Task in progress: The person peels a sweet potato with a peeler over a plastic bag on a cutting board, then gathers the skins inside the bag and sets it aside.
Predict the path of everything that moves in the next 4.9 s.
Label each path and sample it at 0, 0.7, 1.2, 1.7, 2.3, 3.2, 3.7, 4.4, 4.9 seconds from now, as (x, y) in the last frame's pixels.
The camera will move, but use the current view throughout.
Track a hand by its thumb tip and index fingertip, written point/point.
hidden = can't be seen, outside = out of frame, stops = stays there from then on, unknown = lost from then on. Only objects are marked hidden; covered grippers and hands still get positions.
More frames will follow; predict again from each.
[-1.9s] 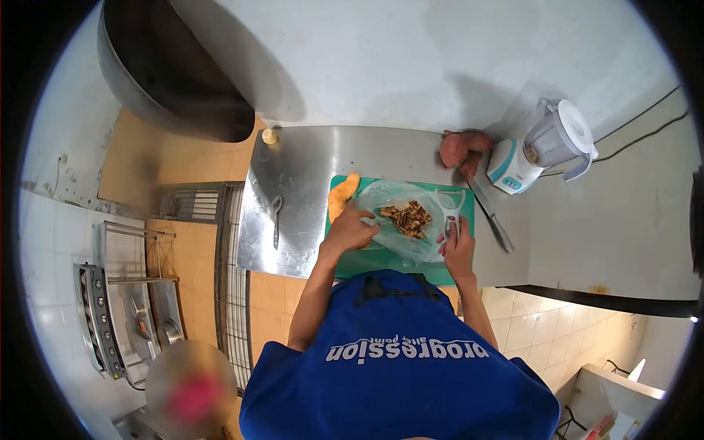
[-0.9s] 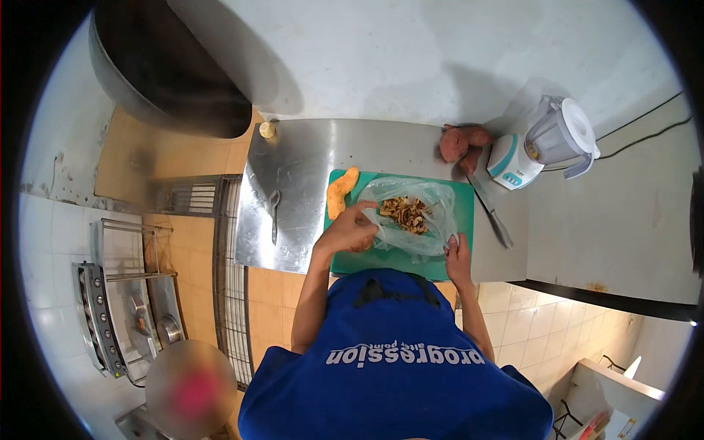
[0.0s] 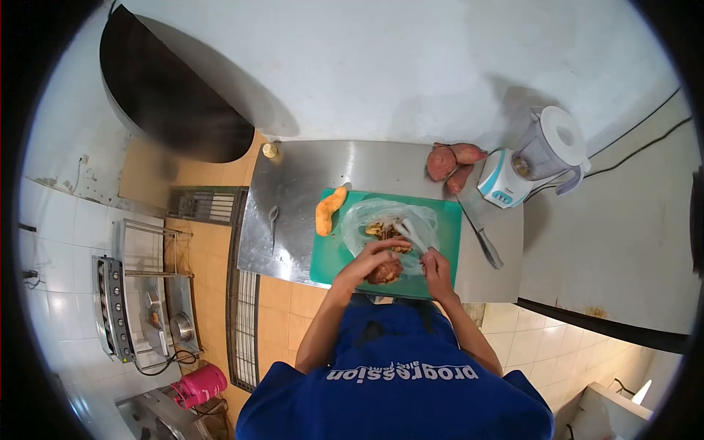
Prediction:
partly peeled round sweet potato: (383, 271) (354, 226) (359, 214) (366, 235) (369, 218) (365, 223) stops
white Y-shaped peeler: (411, 234) (395, 213) (399, 225) (414, 242) (421, 229) (415, 221) (409, 222) stops
clear plastic bag with peels: (389, 231) (385, 249) stops
left hand: (396, 254)/(406, 245) (345, 201)/(355, 204) (341, 191)/(357, 186) (343, 219)/(357, 205) (349, 204)/(364, 189) (380, 213)/(379, 203) (388, 214)/(383, 202) stops
right hand: (428, 251)/(425, 259) (391, 222)/(389, 202) (403, 232)/(388, 206) (425, 251)/(393, 223) (434, 238)/(402, 210) (423, 231)/(402, 199) (413, 231)/(392, 205) (419, 231)/(396, 203) (419, 227)/(395, 200)

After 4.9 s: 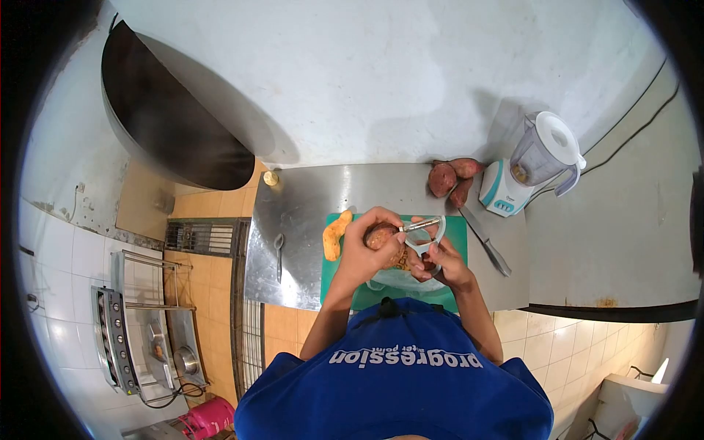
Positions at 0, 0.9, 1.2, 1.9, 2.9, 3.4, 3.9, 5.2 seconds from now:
partly peeled round sweet potato: (381, 239) (385, 242) (386, 237) (384, 220) (368, 210) (376, 213) (378, 217) (379, 223)
white Y-shaped peeler: (424, 234) (427, 239) (422, 228) (402, 229) (409, 218) (408, 226) (416, 231) (396, 238)
left hand: (402, 232)/(397, 223) (404, 241)/(403, 230) (393, 218)/(394, 212) (370, 203)/(374, 193) (347, 192)/(355, 183) (354, 195)/(364, 186) (355, 199)/(367, 190) (360, 200)/(369, 197)
right hand: (436, 240)/(407, 217) (437, 247)/(406, 229) (433, 236)/(409, 214) (408, 236)/(404, 207) (414, 229)/(409, 205) (411, 236)/(410, 206) (432, 227)/(417, 207) (407, 247)/(403, 213)

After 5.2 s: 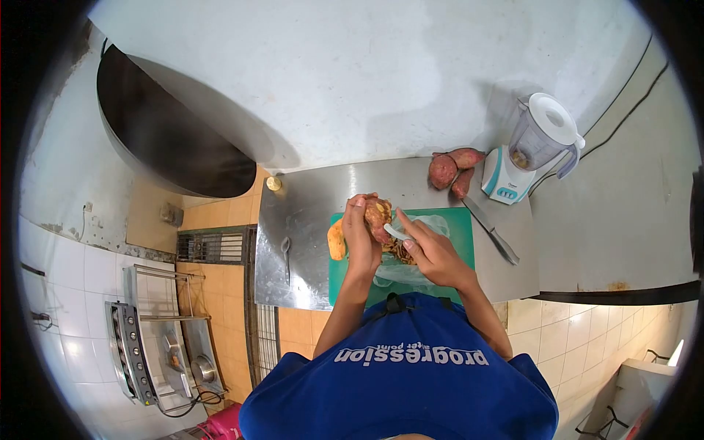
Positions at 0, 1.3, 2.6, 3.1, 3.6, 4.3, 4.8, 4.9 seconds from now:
partly peeled round sweet potato: (378, 219) (365, 218) (373, 217) (368, 215) (370, 212) (358, 209) (372, 213) (372, 213)
left hand: (358, 198)/(367, 193) (344, 204)/(352, 203) (357, 200)/(362, 201) (348, 196)/(353, 196) (356, 194)/(355, 193) (338, 190)/(339, 188) (354, 196)/(356, 195) (355, 196)/(358, 196)
right hand: (407, 241)/(401, 207) (402, 248)/(396, 221) (407, 247)/(399, 220) (405, 241)/(398, 211) (408, 239)/(403, 210) (403, 236)/(397, 208) (402, 247)/(395, 219) (404, 248)/(396, 223)

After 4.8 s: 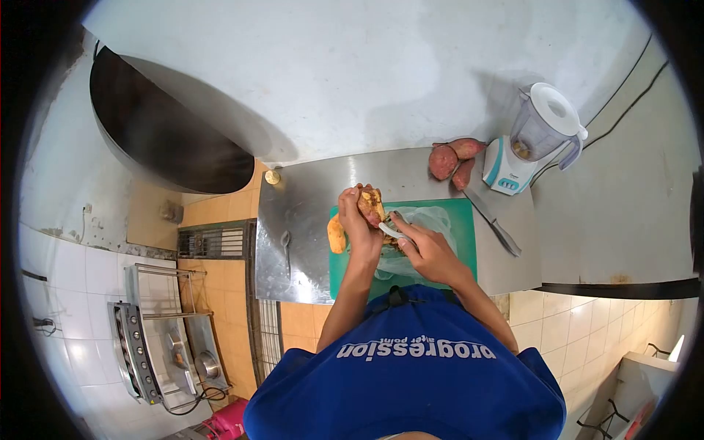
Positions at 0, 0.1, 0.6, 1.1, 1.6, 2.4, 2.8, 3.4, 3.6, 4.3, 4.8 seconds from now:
partly peeled round sweet potato: (371, 206) (371, 205) (363, 201) (354, 198) (386, 214) (361, 204) (368, 205) (365, 197) (367, 200) (361, 200) (382, 208)
white Y-shaped peeler: (392, 231) (392, 231) (394, 221) (400, 221) (406, 214) (398, 231) (391, 237) (390, 242) (397, 216) (389, 239) (395, 211)
left hand: (353, 188)/(355, 187) (354, 188)/(357, 188) (344, 181)/(350, 182) (335, 178)/(342, 179) (373, 188)/(381, 188) (343, 184)/(350, 185) (350, 183)/(358, 183) (347, 176)/(355, 176) (347, 178)/(354, 178) (344, 181)/(353, 182) (367, 187)/(378, 187)
right hand: (402, 240)/(395, 211) (404, 241)/(396, 215) (407, 233)/(398, 204) (411, 230)/(405, 203) (418, 224)/(412, 196) (410, 238)/(404, 213) (403, 245)/(395, 220) (401, 249)/(393, 224) (407, 226)/(402, 199) (402, 247)/(393, 225) (408, 223)/(404, 194)

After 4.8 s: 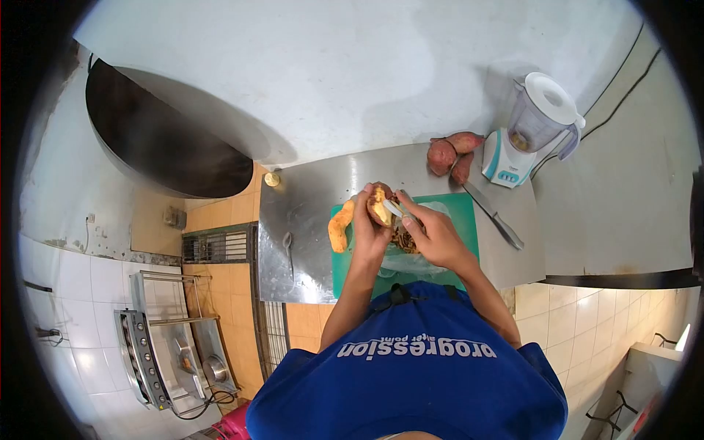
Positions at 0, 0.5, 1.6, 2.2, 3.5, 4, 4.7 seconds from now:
partly peeled round sweet potato: (381, 206) (378, 209) (377, 207) (378, 206) (370, 203) (358, 201) (365, 195)
white Y-shaped peeler: (394, 208) (395, 223) (394, 221) (395, 221) (392, 226) (396, 212) (388, 226)
left hand: (365, 184)/(376, 184) (367, 192)/(370, 192) (358, 190)/(367, 185) (360, 189)/(370, 183) (351, 187)/(356, 187) (337, 183)/(349, 185) (343, 178)/(354, 177)
right hand: (407, 219)/(402, 191) (405, 232)/(399, 206) (405, 229)/(397, 204) (407, 230)/(400, 206) (401, 236)/(395, 212) (407, 225)/(402, 202) (399, 234)/(393, 208)

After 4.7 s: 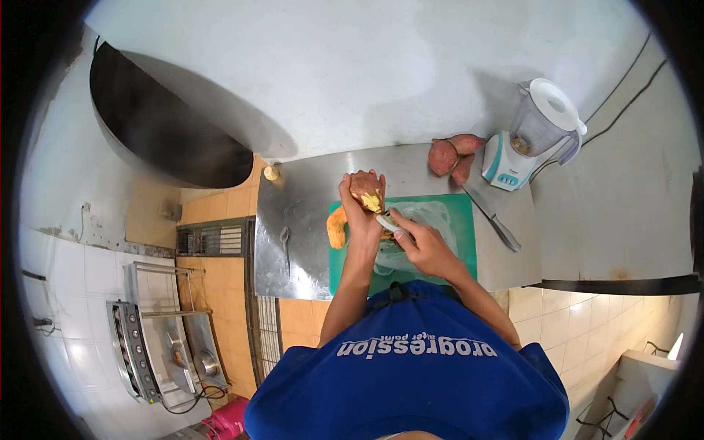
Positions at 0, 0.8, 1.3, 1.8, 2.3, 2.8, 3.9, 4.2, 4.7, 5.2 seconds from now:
partly peeled round sweet potato: (366, 191) (380, 202) (363, 194) (361, 193) (376, 196) (378, 193) (360, 183) (377, 197) (383, 206) (380, 210)
white Y-shaped peeler: (388, 223) (394, 216) (390, 212) (388, 230) (393, 212) (396, 208) (405, 213) (405, 207) (409, 206) (412, 207)
left hand: (344, 174)/(356, 173) (363, 184)/(375, 187) (342, 178)/(350, 176) (342, 179)/(351, 177) (354, 178)/(366, 175) (360, 182)/(362, 170) (347, 173)/(345, 161) (351, 183)/(366, 171) (365, 200)/(380, 188) (364, 198)/(384, 188)
right hand: (399, 232)/(394, 206) (403, 224)/(399, 197) (401, 223)/(396, 197) (398, 237)/(392, 213) (402, 221)/(399, 194) (405, 218)/(402, 196) (414, 226)/(411, 203) (415, 218)/(412, 189) stops

